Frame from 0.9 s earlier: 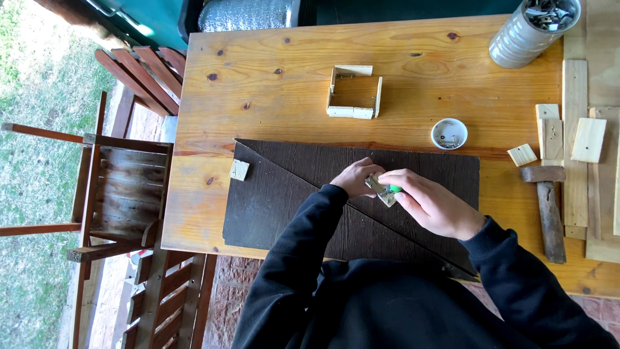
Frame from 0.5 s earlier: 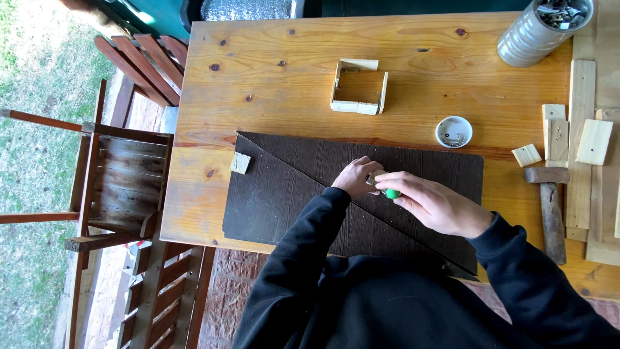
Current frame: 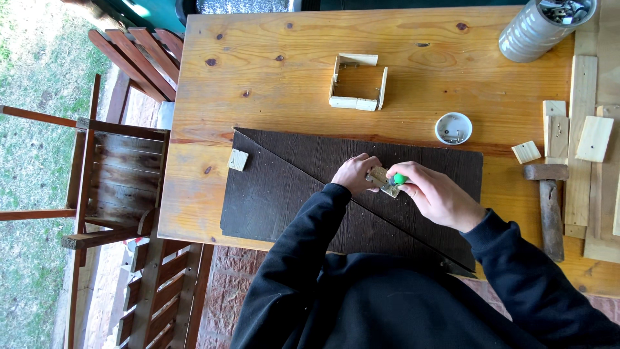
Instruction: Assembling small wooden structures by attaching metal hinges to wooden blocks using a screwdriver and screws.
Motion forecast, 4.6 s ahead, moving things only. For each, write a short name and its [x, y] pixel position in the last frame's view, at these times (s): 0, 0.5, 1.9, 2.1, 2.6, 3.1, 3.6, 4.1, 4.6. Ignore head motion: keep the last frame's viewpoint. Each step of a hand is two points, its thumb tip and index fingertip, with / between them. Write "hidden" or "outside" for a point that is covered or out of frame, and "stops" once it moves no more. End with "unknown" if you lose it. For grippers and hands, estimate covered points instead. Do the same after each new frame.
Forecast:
green-handled screwdriver: [395, 181] [398, 178] [395, 173] [393, 173] [401, 172] [402, 173] [399, 177] [413, 182] [432, 171]
left hand: [378, 192]/[380, 166] [378, 192]/[380, 165] [378, 192]/[368, 169] [378, 191]/[368, 169] [379, 191]/[367, 169] [385, 191]/[363, 177] [384, 192]/[361, 182] [373, 193]/[375, 169] [347, 180]/[356, 168]
right hand: [400, 186]/[387, 166] [399, 182]/[401, 165] [396, 176]/[384, 157] [394, 174]/[385, 159] [402, 172]/[401, 159] [402, 175]/[403, 162] [398, 179]/[399, 166] [415, 184]/[418, 158] [427, 180]/[426, 156]

